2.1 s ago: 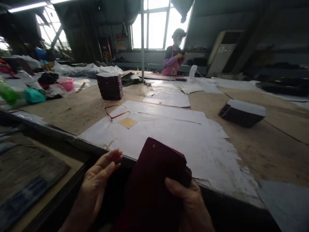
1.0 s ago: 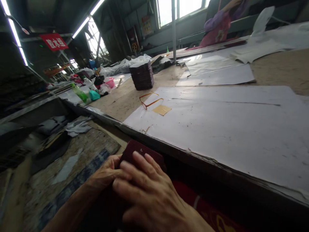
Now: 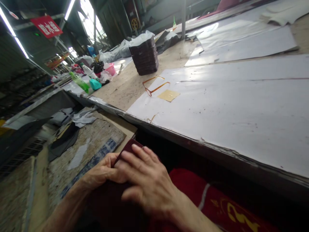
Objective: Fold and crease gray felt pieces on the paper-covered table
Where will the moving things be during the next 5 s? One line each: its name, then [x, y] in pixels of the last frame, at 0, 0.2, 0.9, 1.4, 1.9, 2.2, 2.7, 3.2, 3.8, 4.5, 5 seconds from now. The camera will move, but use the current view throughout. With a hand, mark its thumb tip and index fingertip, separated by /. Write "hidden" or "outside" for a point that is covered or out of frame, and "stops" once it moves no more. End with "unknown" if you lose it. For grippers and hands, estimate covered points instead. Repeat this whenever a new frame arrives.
stack of gray felt pieces with maroon backing: [115, 188] [123, 184] [124, 173] [130, 167] [162, 164] [162, 166] [176, 165] [187, 169] [195, 173] [260, 119] [259, 120]
left hand: [127, 176]/[133, 159] [122, 174]/[130, 160] [119, 163]/[123, 151] [126, 156]/[128, 148] [132, 141]/[137, 138] [149, 150]/[148, 150] [162, 163]/[161, 152] [170, 162]/[168, 150] [171, 156]/[171, 146] [246, 101]/[249, 93] [253, 91]/[253, 90]
right hand: [135, 174]/[134, 158] [162, 152]/[163, 151] [174, 167]/[168, 139] [177, 170]/[169, 153] [171, 167]/[169, 156] [177, 170]/[171, 160] [197, 169]/[195, 159] [204, 170]/[201, 159] [223, 172]/[215, 158] [299, 109]/[299, 95] [305, 101]/[298, 96]

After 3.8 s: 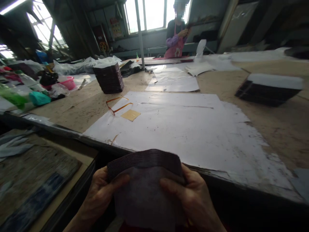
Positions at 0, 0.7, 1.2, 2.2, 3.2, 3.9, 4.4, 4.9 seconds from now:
stack of gray felt pieces with maroon backing: [146, 187] [185, 132] [185, 133] [183, 127] [183, 122] [178, 114] [177, 113] [178, 116]
left hand: [127, 176]/[128, 165] [177, 120]/[179, 115] [179, 114]/[180, 112] [177, 114]/[176, 109] [175, 109]/[173, 107] [173, 106]/[169, 108] [173, 104]/[165, 109] [173, 107]/[170, 108]
right hand: [162, 179]/[159, 168] [198, 125]/[197, 117] [199, 120]/[198, 117] [199, 113]/[194, 112] [195, 106]/[193, 105] [185, 104]/[185, 101] [184, 102]/[186, 103] [188, 106]/[187, 105]

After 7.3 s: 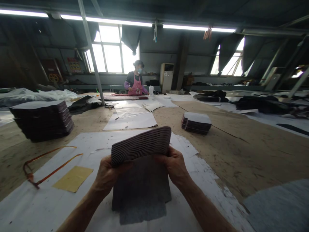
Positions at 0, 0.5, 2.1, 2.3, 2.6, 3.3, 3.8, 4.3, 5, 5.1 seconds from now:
stack of gray felt pieces with maroon backing: [141, 175] [141, 170] [143, 152] [145, 175] [143, 174] [142, 175] [143, 179] [143, 178] [142, 183] [143, 182]
right hand: [154, 156]/[155, 147] [151, 154]/[152, 145] [151, 163]/[153, 154] [153, 158]/[152, 154] [152, 159]/[153, 152] [153, 156]/[153, 150] [164, 140]/[156, 145] unknown

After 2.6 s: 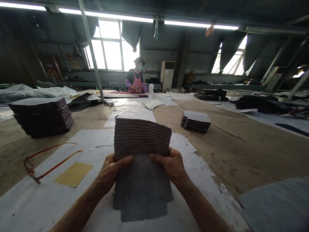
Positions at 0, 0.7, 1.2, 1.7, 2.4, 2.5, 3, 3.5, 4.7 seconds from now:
stack of gray felt pieces with maroon backing: [142, 170] [141, 172] [142, 175] [142, 174] [141, 179] [142, 178] [144, 178] [145, 181] [145, 177]
left hand: [132, 157]/[133, 155] [133, 158]/[131, 156] [134, 163]/[131, 162] [135, 162]/[133, 157] [132, 159]/[132, 154] [132, 161]/[133, 154] [129, 159]/[130, 154] [129, 164]/[129, 157] [133, 147]/[132, 140]
right hand: [151, 156]/[152, 149] [152, 153]/[152, 148] [163, 138]/[156, 142] unknown

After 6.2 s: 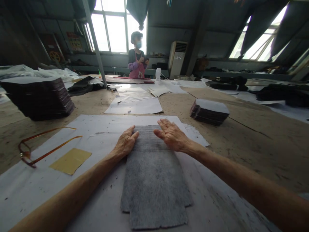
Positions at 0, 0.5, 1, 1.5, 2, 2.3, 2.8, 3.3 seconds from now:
stack of gray felt pieces with maroon backing: [154, 175] [150, 170] [150, 170] [150, 170] [150, 170] [150, 170] [150, 170] [153, 180]
left hand: [140, 133]/[138, 128] [139, 132]/[140, 128] [123, 125]/[128, 124] [127, 127]/[129, 123] [126, 127]/[129, 123] [125, 127]/[129, 123] [128, 153]/[126, 142] [134, 160]/[132, 140]
right hand: [152, 136]/[157, 128] [151, 146]/[153, 135] [148, 139]/[149, 130] [146, 149]/[146, 137] [147, 169]/[149, 143] [148, 182]/[150, 154] [165, 152]/[163, 141] [164, 158]/[161, 150]

